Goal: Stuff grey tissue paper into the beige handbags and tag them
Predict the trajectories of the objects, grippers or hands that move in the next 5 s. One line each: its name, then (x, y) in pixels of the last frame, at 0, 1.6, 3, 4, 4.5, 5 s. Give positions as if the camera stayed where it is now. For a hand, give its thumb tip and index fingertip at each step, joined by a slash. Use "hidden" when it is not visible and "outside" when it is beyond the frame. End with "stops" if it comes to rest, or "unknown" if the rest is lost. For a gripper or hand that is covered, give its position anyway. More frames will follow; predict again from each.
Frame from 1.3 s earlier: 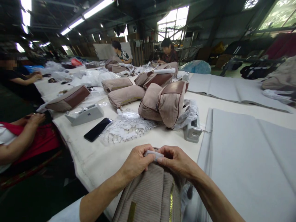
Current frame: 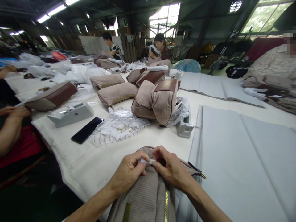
beige corduroy handbag with gold zipper and plate: (147, 191) (154, 178) (156, 173) (151, 188) (155, 189) (156, 190)
small white zipper-pull wrapper: (148, 162) (147, 160) (149, 160) hidden hidden (156, 163)
left hand: (145, 162)/(149, 160) (150, 160)/(149, 165) (149, 159)/(150, 161) (150, 165)/(153, 164) (151, 166)/(154, 166) (152, 165)/(155, 166)
right hand: (155, 163)/(154, 158) (191, 130)/(195, 130) (184, 135)/(189, 137) (154, 161)/(157, 166) unknown

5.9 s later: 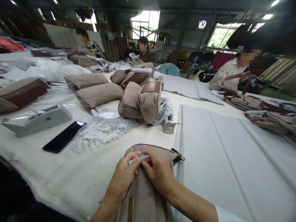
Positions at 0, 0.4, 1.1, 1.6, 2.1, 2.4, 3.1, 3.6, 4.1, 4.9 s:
beige corduroy handbag with gold zipper and plate: (146, 187) (143, 189) (145, 188) (142, 201) (139, 202) (137, 201) (136, 196) (138, 187) stops
left hand: (142, 156)/(141, 157) (138, 153)/(140, 156) (136, 155)/(139, 165) (133, 157)/(139, 163) (135, 153)/(135, 163) (136, 153)/(135, 163) (137, 160)/(139, 166) (135, 159)/(138, 165) (134, 158)/(135, 161) (137, 157)/(135, 163)
right hand: (143, 161)/(141, 156) (143, 163)/(139, 158) (142, 157)/(141, 159) (147, 160)/(144, 153) (142, 165)/(143, 164) (143, 164)/(139, 165) (137, 163)/(140, 153) (140, 160)/(137, 156) (143, 150)/(139, 153) (149, 156)/(143, 159)

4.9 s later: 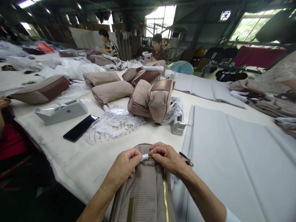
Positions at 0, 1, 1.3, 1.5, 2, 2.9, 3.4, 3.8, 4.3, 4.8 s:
beige corduroy handbag with gold zipper and plate: (143, 186) (144, 187) (145, 186) (144, 186) (154, 175) (158, 163) (158, 165) (153, 170) (151, 174) (151, 176)
small white zipper-pull wrapper: (144, 157) (144, 158) (145, 157) (144, 159) (143, 159) (143, 158) (144, 159) (150, 155) (148, 155) (147, 155)
left hand: (142, 155)/(140, 161) (144, 156)/(143, 161) (146, 156)/(145, 161) (147, 155)/(145, 160) (148, 156)/(144, 162) (150, 155)/(145, 162) (148, 156)/(146, 161) (144, 157)/(148, 156) (145, 159)/(147, 159) (145, 158)/(148, 161)
right hand: (154, 156)/(149, 158) (152, 159)/(150, 160) (153, 156)/(149, 152) (150, 156)/(147, 158) (150, 158)/(147, 159) (183, 118)/(184, 122) (184, 127)/(186, 130) (169, 137)/(173, 139) (151, 155)/(153, 156) unknown

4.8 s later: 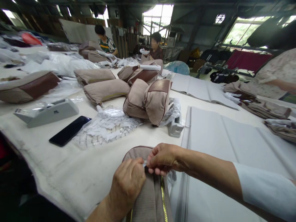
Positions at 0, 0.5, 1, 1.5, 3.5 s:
beige corduroy handbag with gold zipper and plate: (148, 188) (148, 192) (144, 196) (141, 197) (99, 67)
small white zipper-pull wrapper: (144, 163) (144, 165) (142, 168) (137, 173) hidden
left hand: (142, 167)/(145, 170) (140, 167)/(144, 168) (144, 165)/(141, 172) (145, 168)/(137, 173) (116, 91)/(107, 88)

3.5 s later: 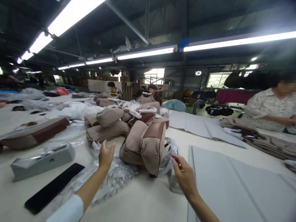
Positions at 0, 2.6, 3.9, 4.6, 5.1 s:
beige corduroy handbag with white-wrapped strap: (154, 147) (154, 147) outside outside outside
left hand: (115, 140)/(108, 136) (103, 221)/outside outside outside outside

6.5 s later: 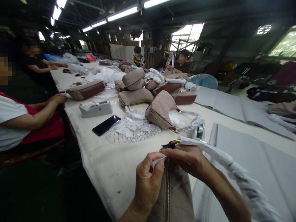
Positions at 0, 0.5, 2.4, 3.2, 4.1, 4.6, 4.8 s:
beige corduroy handbag with white-wrapped strap: (170, 188) (174, 190) (176, 178) (166, 188) (177, 198) (174, 198) (172, 200)
small white zipper-pull wrapper: (159, 161) (162, 161) (166, 163) hidden (171, 163) (169, 174) (170, 166)
left hand: (162, 160)/(164, 157) (163, 158)/(162, 156) (167, 162)/(169, 162) (170, 163)/(173, 163) (170, 163)/(170, 170) (169, 167)/(168, 173) (170, 166)/(172, 175)
right hand: (172, 155)/(163, 153) (176, 156)/(168, 150) (230, 141)/(231, 145) (170, 158)/(174, 164) (171, 165)/(170, 153) (170, 162)/(171, 165) (171, 160)/(171, 165)

